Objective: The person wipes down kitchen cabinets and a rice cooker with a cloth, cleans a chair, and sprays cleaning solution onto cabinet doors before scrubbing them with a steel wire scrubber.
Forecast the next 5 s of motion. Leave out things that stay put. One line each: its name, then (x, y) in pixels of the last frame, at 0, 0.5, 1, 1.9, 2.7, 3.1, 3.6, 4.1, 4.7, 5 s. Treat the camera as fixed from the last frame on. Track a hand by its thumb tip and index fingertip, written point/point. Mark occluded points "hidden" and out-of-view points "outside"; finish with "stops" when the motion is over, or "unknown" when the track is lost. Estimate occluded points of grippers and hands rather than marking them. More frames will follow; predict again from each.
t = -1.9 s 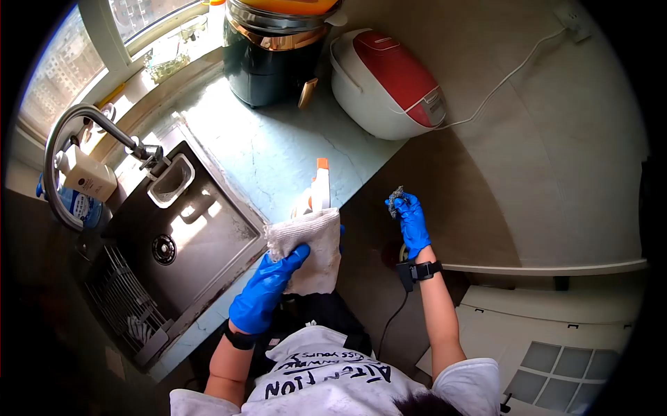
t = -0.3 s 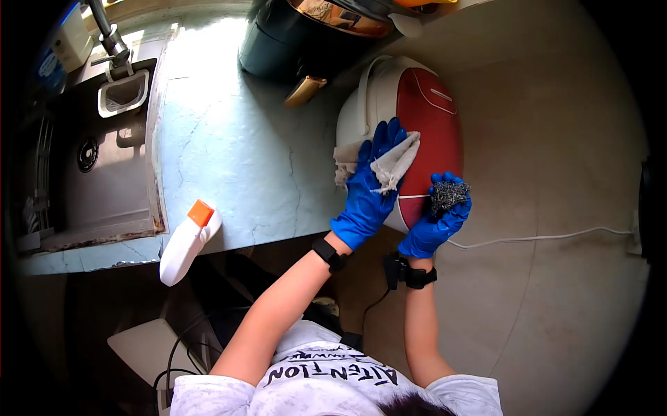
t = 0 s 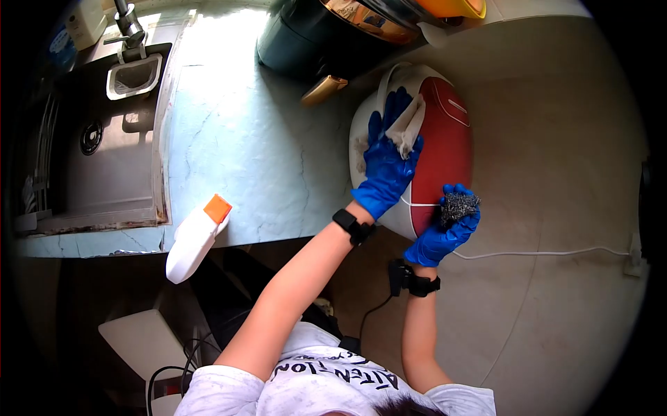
white cleaning cloth: (399, 130) (352, 114) (354, 112) (358, 99) (383, 210) (356, 167) (389, 199) (406, 123) (365, 162) (366, 228)
left hand: (417, 143)/(407, 106) (365, 123)/(363, 116) (366, 125)/(364, 112) (366, 108)/(368, 105) (402, 218)/(389, 196) (368, 174)/(364, 163) (405, 216)/(401, 190) (416, 140)/(414, 116) (384, 164)/(374, 141) (355, 204)/(364, 211)
right hand: (470, 212)/(469, 190) (465, 210)/(466, 190) (460, 207)/(462, 186) (458, 202)/(460, 182) (460, 207)/(462, 185) (467, 211)/(465, 187) (466, 210)/(470, 189) (467, 213)/(468, 188) (466, 209)/(468, 187) (470, 213)/(467, 189)

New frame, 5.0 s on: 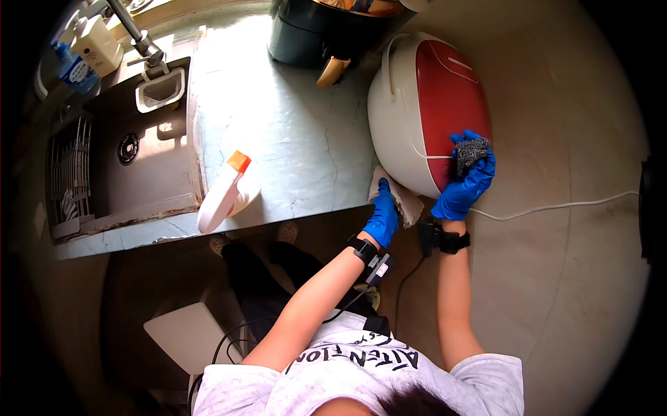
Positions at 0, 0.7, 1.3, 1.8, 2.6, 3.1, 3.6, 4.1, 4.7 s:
white cleaning cloth: (396, 198) (199, 326) (71, 308) (38, 276) (30, 239) (30, 263) (62, 293) (72, 289) (30, 279)
steel wire scrubber: (471, 153) (206, 339) (66, 302) (40, 270) (46, 230) stops
white spray bottle with orange nozzle: (231, 191) (231, 191) (226, 202) (174, 210) (115, 340) (122, 347) (109, 309) (101, 286) (23, 268)
left hand: (382, 174)/(392, 182) (177, 319)/(204, 299) (57, 306)/(59, 284) (36, 268)/(38, 263) (25, 247)/(35, 244) unknown
right hand: (484, 157)/(478, 135) (215, 347)/(191, 322) (192, 211)/(234, 175) (133, 198)/(144, 159) (95, 338)/(100, 336) (103, 342)/(109, 341) (102, 313)/(106, 304) (90, 291)/(92, 285) unknown

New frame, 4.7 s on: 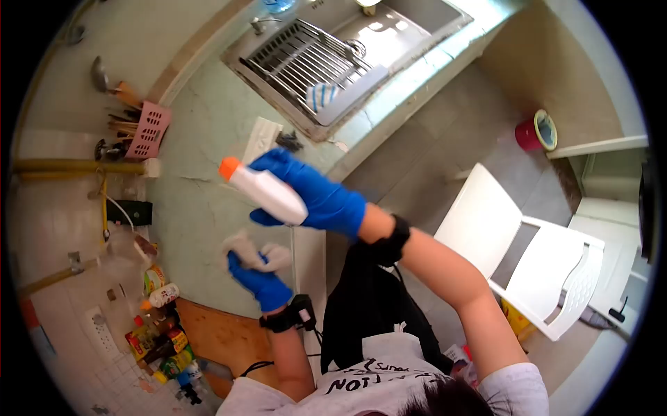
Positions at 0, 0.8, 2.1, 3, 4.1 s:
white cleaning cloth: (257, 253) (251, 294) (439, 248) (397, 301) (341, 368)
white spray bottle with orange nozzle: (266, 192) (234, 222) stops
white plastic chair: (500, 237) (500, 237) (479, 242) (451, 268) (433, 373)
left hand: (224, 257)/(231, 244) (226, 311)/(224, 291) (437, 241)/(441, 241) (391, 294)/(395, 291) (321, 370)/(331, 357)
right hand: (254, 225)/(243, 183) (429, 211)/(436, 190) (500, 261)/(488, 257) (482, 282)/(472, 278) (384, 288)/(399, 269)

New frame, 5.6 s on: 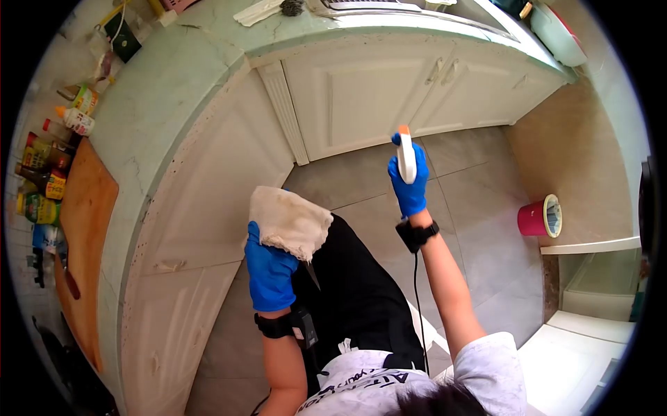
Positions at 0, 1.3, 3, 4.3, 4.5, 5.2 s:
white cleaning cloth: (290, 220) (311, 211) (236, 229) (271, 209) (271, 215) (345, 181)
steel wire scrubber: (291, 7) hidden hidden hidden outside (390, 156)
white spray bottle with orange nozzle: (406, 158) (369, 145) (177, 45) stops
left hand: (256, 216)/(281, 202) (285, 199)/(298, 190) (201, 230)/(220, 201) (238, 204)/(265, 181) (235, 211)/(262, 184) (335, 170)/(345, 172)
right hand: (393, 154)/(402, 138) (365, 145)/(369, 139) (168, 16)/outside outside outside (392, 151)/(393, 148)

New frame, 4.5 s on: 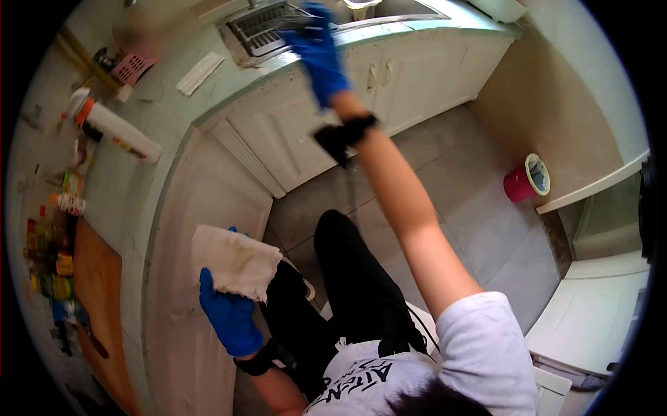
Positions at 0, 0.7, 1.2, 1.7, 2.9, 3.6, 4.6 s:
white cleaning cloth: (236, 262) (314, 205) (310, 187) (287, 186) (303, 188) (304, 188) (308, 182)
steel wire scrubber: (295, 21) (354, 167) (338, 139) (332, 114) (272, 105) (255, 120) (308, 88)
left hand: (206, 267)/(224, 238) (301, 198)/(312, 196) (303, 184)/(306, 187) (277, 181)/(281, 181) (296, 184)/(302, 185) (302, 180)/(308, 180) (300, 178)/(305, 177)
right hand: (286, 35)/(306, 11) (354, 162)/(355, 159) (337, 138)/(343, 134) (331, 117)/(343, 109) (281, 112)/(275, 106) (267, 123)/(260, 112) (313, 89)/(311, 85)

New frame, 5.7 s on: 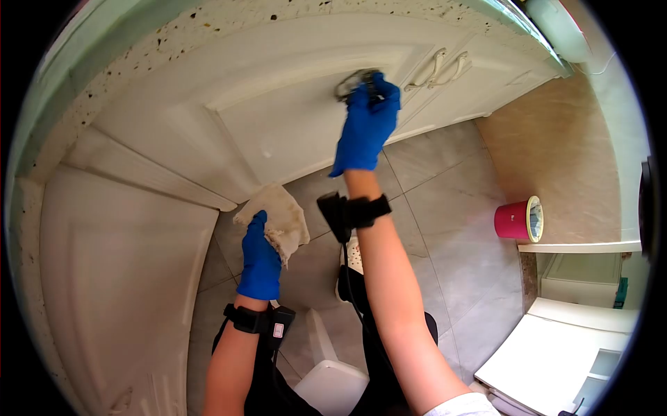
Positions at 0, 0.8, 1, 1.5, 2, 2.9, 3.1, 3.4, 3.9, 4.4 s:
white cleaning cloth: (275, 218) (279, 218) (275, 218) (270, 220) (268, 218) (260, 218) (254, 214) (253, 218) (250, 225) (249, 223)
steel wire scrubber: (360, 85) (289, 84) (384, 69) (305, 78) (220, 114) (169, 98) (149, 105) (174, 130) (149, 129) (177, 148)
left hand: (264, 210)/(270, 203) (264, 210)/(274, 203) (260, 210)/(270, 204) (256, 210)/(266, 204) (253, 210)/(262, 204) (244, 210)/(255, 208) (257, 213)/(264, 211) (238, 211)/(251, 211) (242, 213)/(249, 216) (241, 214)/(249, 220)
right hand: (364, 81)/(375, 74) (315, 81)/(316, 73) (381, 63)/(382, 59) (299, 87)/(298, 74) (232, 138)/(213, 120) (185, 102)/(178, 84) (176, 105)/(153, 95) (190, 135)/(160, 119) (165, 137)/(143, 127) (195, 159)/(166, 152)

